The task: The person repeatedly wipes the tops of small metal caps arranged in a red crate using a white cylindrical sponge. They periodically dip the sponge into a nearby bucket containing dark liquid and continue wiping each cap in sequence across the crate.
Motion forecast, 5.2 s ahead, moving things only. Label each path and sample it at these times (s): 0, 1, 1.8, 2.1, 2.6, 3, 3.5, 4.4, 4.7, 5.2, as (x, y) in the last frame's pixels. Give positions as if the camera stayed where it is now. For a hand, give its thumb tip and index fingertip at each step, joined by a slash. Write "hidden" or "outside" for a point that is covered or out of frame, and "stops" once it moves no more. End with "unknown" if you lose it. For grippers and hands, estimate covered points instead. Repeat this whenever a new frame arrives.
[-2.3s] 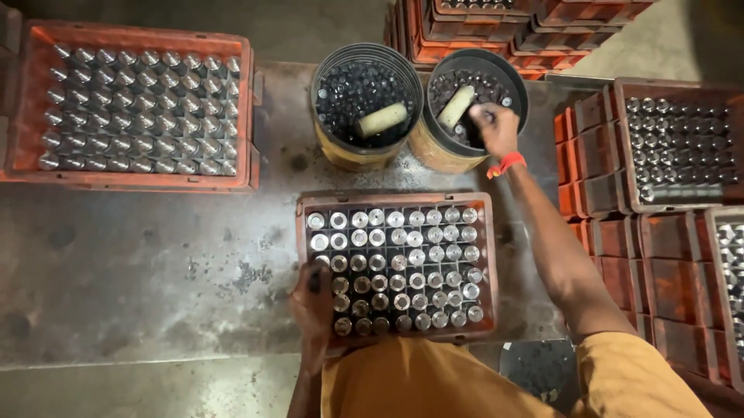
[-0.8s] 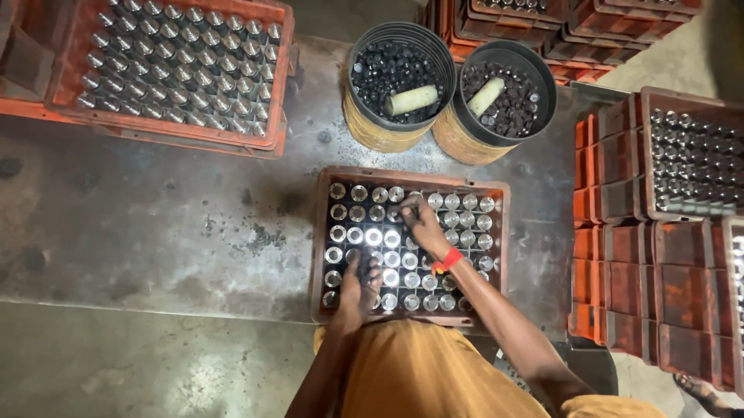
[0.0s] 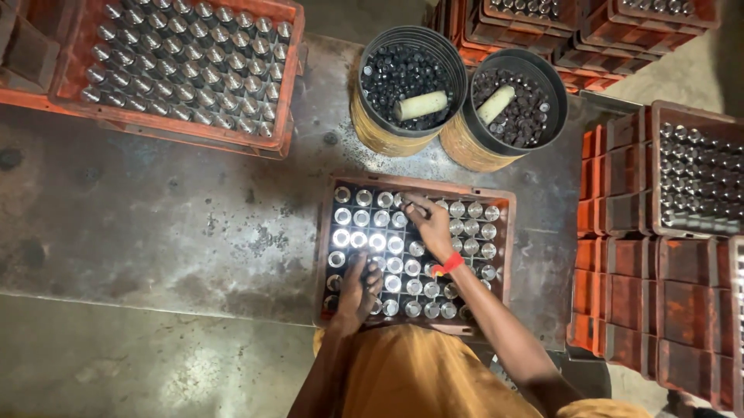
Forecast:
handful of small dark caps: (369, 276) (367, 274) (388, 270) (385, 275) (380, 276) (390, 262) (377, 273) (393, 284) (411, 278) (397, 280)
left hand: (363, 254)/(367, 252) (365, 248)/(371, 250) (393, 259)/(403, 272) (380, 263)/(391, 262) (380, 260)/(388, 259) (392, 255)/(393, 248) (377, 254)/(382, 255) (391, 263)/(394, 266) (412, 265)/(414, 267) (396, 261)/(406, 261)
right hand: (402, 202)/(401, 189) (382, 245)/(384, 236) (401, 266)/(398, 257) (421, 231)/(421, 223) (413, 230)/(415, 224) (396, 256)/(394, 247) (417, 212)/(420, 207) (431, 253)/(433, 251) (422, 271)/(417, 260) (434, 228)/(432, 227)

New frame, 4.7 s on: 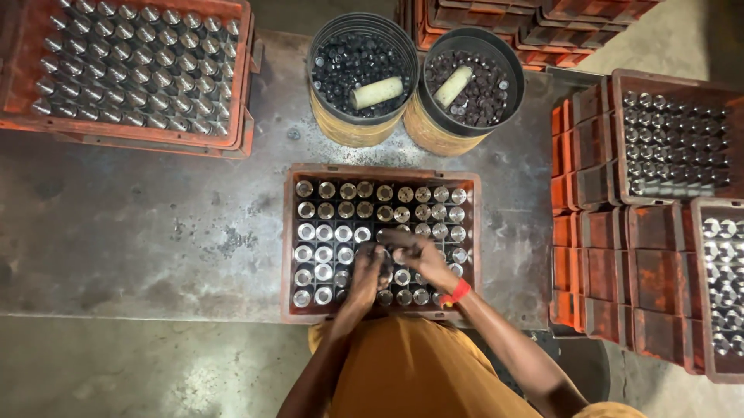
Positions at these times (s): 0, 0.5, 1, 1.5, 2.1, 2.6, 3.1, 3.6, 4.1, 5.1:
handful of small dark caps: (381, 259) (367, 262) (378, 254) (369, 254) (385, 256) (392, 251) (388, 252) (399, 247) (384, 252) hidden
left hand: (380, 245)/(384, 246) (364, 242)/(375, 240) (375, 234)/(385, 229) (368, 231)/(380, 224) (383, 241)/(389, 237) (392, 236)/(398, 232) (382, 237)/(393, 234) (383, 226)/(403, 230) (379, 236)/(388, 231) (363, 236)/(376, 233)
right hand: (390, 248)/(385, 238) (399, 202)/(397, 200) (399, 212)/(398, 205) (401, 186)/(403, 178) (421, 225)/(422, 220) (410, 234)/(407, 225) (416, 196)/(419, 189) (403, 243)/(400, 234) (419, 183)/(420, 178) (451, 93)/(461, 89)

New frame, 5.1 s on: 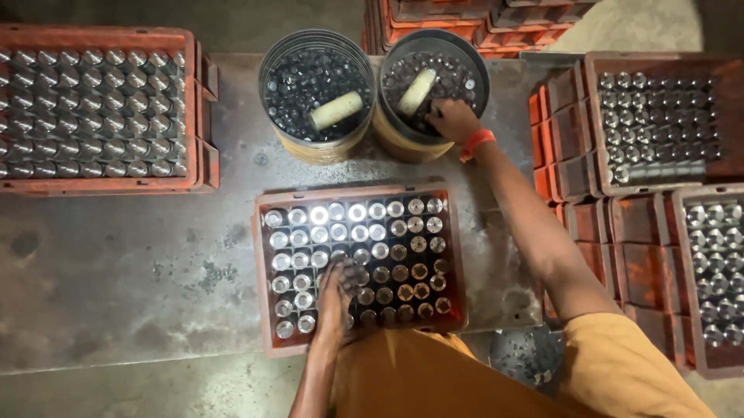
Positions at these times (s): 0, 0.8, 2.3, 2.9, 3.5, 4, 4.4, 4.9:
handful of small dark caps: hidden hidden (364, 299) (370, 293) (371, 276) (359, 293) (378, 284) (370, 299)
left hand: (339, 266)/(353, 262) (336, 289)/(347, 282) (356, 285)/(366, 284) (366, 274)/(372, 281) (379, 273)/(375, 260) (353, 273)/(364, 273) (381, 280)/(385, 269) (365, 278)/(376, 285)
right hand: (414, 113)/(425, 107) (419, 115)/(421, 106) (405, 245)/(408, 241) (413, 238)/(415, 232) (382, 271)/(379, 260) (404, 209)/(404, 202) (389, 285)/(380, 274) (430, 252)/(431, 245)

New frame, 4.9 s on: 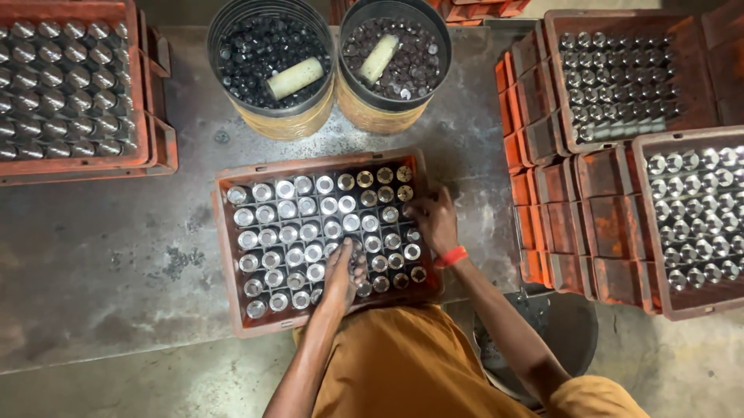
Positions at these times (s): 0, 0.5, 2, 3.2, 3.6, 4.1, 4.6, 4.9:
white cylindrical sponge: (378, 58) (378, 58) (378, 58) (378, 58) (371, 61) (398, 93) (415, 263) (416, 261)
handful of small dark caps: (353, 262) (370, 259) hidden hidden hidden hidden hidden hidden
left hand: (347, 241)/(359, 248) (374, 245)/(379, 239) (344, 246)/(353, 246) (253, 239)/(216, 239) (236, 232)/(225, 239) (237, 228)/(229, 234) (235, 228)/(230, 231) (230, 222)/(224, 231)
right hand: (412, 210)/(412, 203) (377, 255)/(374, 242) (400, 166)/(408, 159) (442, 68)/(423, 67) (383, 65)/(359, 44) (391, 111)/(408, 75) (448, 257)/(433, 235) (443, 262)/(435, 232)

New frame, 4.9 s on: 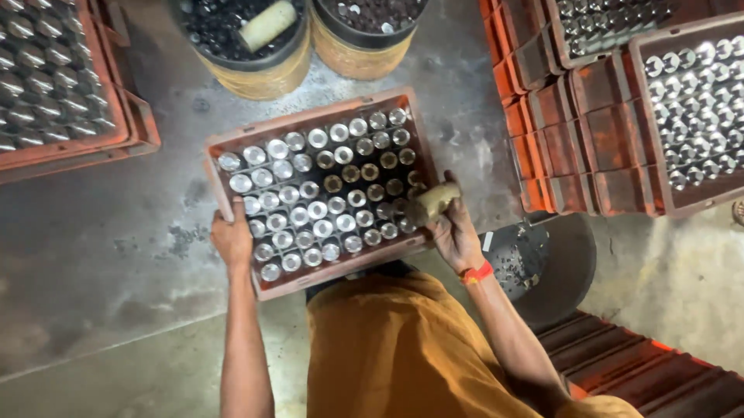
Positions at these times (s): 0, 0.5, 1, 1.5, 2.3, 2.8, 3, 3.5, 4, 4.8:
white cylindrical sponge: (432, 203) (453, 204) (444, 220) (435, 200) (432, 174) (447, 163) (436, 158) (415, 127) (403, 92) (400, 111)
right hand: (460, 199)/(447, 173) (458, 201)/(467, 176) (425, 231)/(428, 222) (431, 210)/(429, 196) (434, 182)/(438, 155) (446, 170)/(450, 160) (434, 172)/(436, 147) (406, 129)/(416, 104) (403, 95)/(418, 75) (400, 117)/(407, 98)

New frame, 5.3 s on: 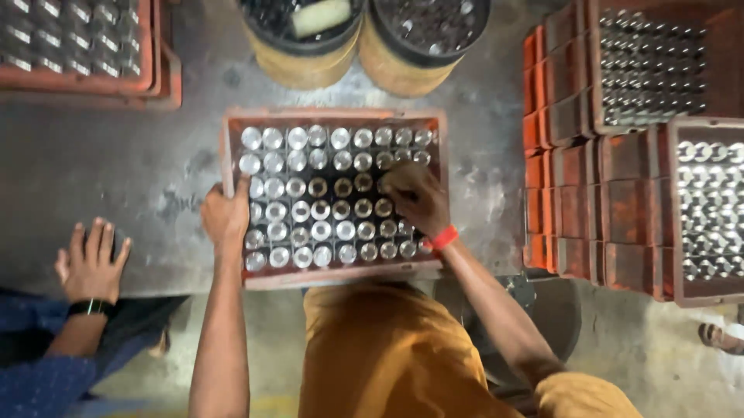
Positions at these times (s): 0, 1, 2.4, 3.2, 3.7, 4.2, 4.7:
white cylindrical sponge: (402, 181) (421, 187) (425, 237) (378, 221) (356, 256) (366, 194) (379, 181)
right hand: (395, 193)/(403, 180) (416, 197)/(437, 180) (419, 249)/(433, 234) (373, 236)/(374, 225) (354, 275)/(347, 262) (359, 205)/(373, 186) (376, 190)/(389, 166)

